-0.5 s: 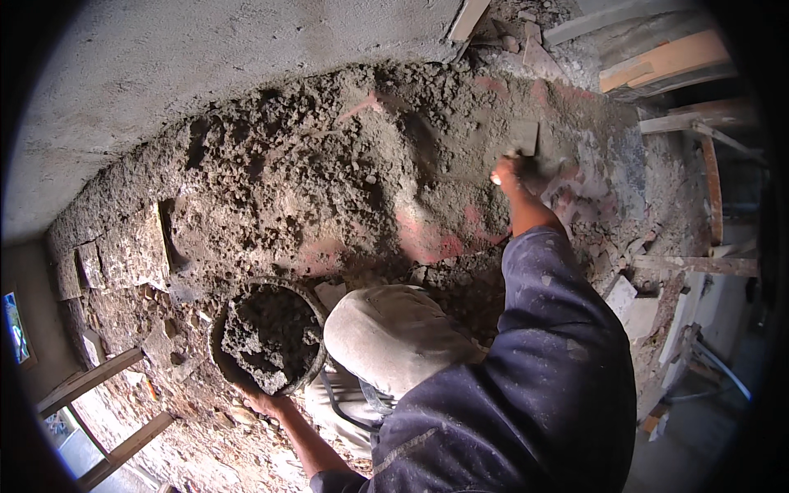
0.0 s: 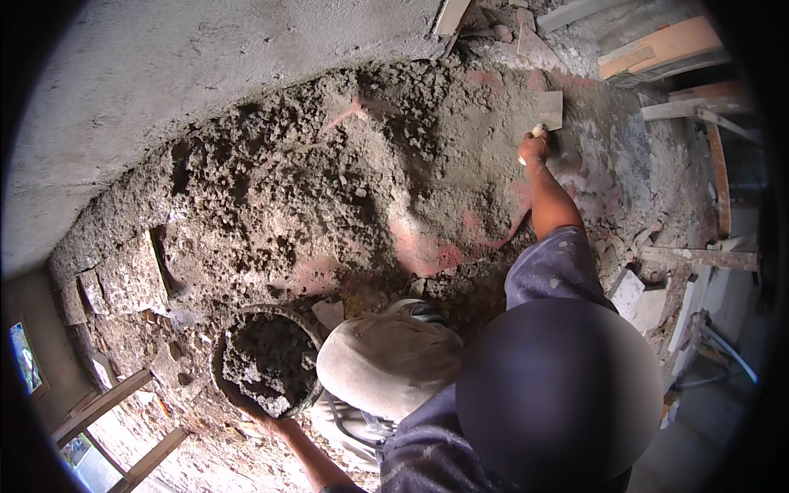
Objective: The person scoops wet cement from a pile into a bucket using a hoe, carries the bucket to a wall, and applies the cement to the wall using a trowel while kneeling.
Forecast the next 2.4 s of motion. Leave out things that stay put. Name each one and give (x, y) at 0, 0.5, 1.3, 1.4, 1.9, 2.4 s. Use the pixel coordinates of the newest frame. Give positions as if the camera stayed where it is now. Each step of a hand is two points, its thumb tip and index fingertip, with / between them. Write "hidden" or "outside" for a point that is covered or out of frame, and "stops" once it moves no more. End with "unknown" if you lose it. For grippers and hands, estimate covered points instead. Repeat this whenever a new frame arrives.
metal trowel with pale handle: (545, 121) (512, 108) (460, 118) (488, 121) (455, 135) (396, 138)
black bucket of wet cement: (268, 362) (275, 352) (277, 349) (279, 346) (281, 344) (281, 337)
left hand: (244, 378)/(240, 374) (244, 369)/(242, 364) (245, 377)/(245, 371) (246, 378)/(246, 372) (248, 378)/(251, 371) (248, 387)/(266, 381)
right hand: (540, 133)/(552, 133) (502, 143)/(513, 131) (465, 159)/(476, 140) (483, 162)/(492, 150) (450, 159)/(453, 161) (405, 173)/(403, 168)

